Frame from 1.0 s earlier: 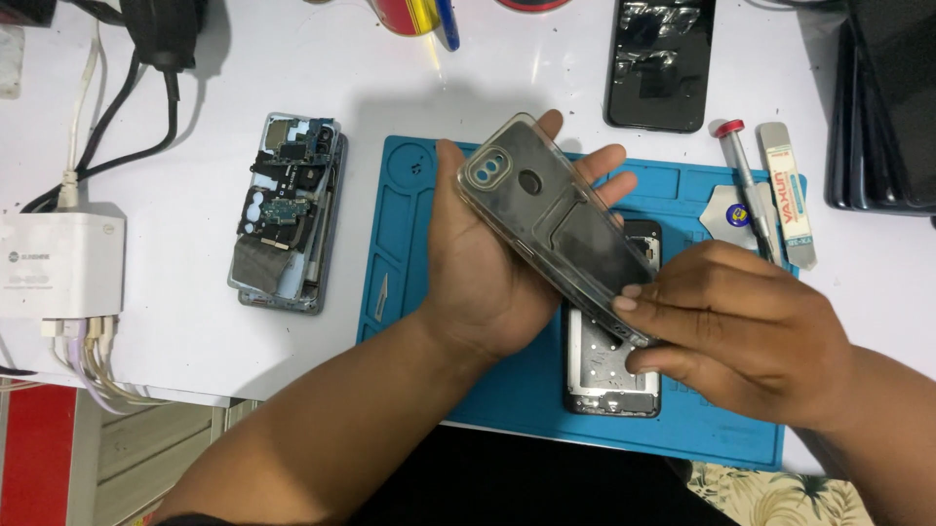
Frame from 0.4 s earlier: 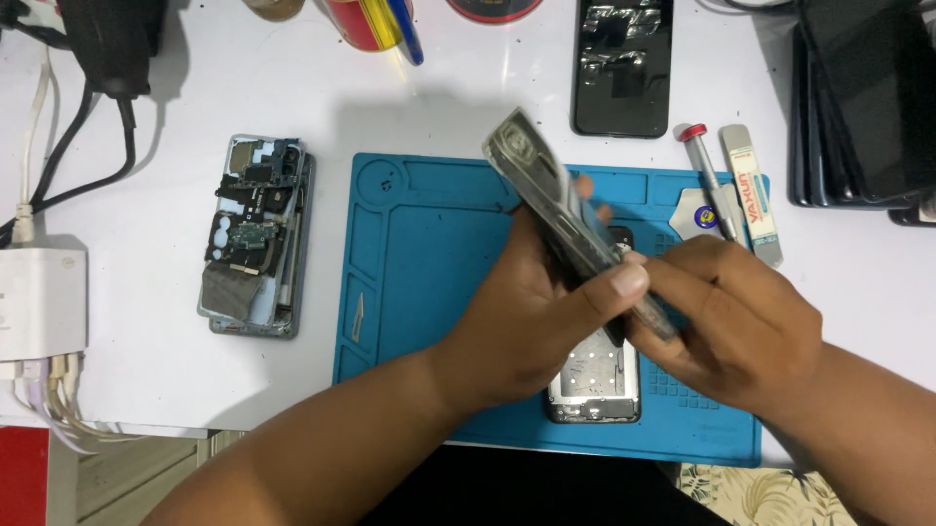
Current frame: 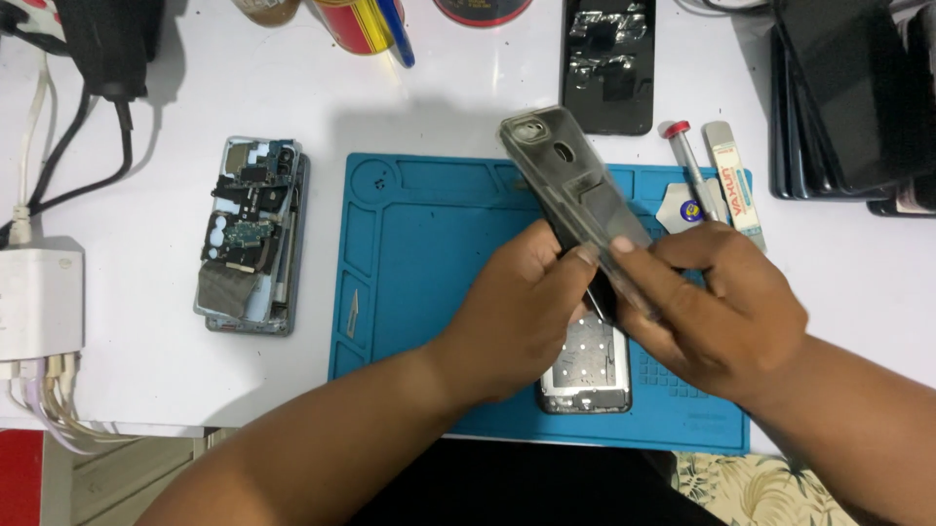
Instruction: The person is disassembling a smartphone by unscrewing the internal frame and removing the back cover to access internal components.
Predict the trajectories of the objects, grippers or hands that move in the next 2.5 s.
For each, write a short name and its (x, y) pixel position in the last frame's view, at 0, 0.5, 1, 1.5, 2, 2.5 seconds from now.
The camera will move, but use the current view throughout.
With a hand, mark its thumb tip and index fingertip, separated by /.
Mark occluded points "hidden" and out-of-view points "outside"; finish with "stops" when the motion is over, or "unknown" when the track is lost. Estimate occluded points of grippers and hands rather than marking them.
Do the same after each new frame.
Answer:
clear plastic phone case: (584, 210) (579, 234) (586, 227) (795, 103) (851, 318) (809, 269)
black phone back cover: (572, 226) (562, 246) (565, 258) (583, 204) (516, 222) (475, 244)
left hand: (597, 240)/(600, 273) (586, 268)/(613, 267) (569, 274)/(599, 277) (527, 275)/(550, 268) (463, 246)/(498, 199) (479, 318)/(464, 224)
right hand: (623, 270)/(621, 243) (601, 299)/(595, 229) (648, 331)/(630, 236) outside/(870, 133) (906, 394)/outside (708, 329)/(717, 270)

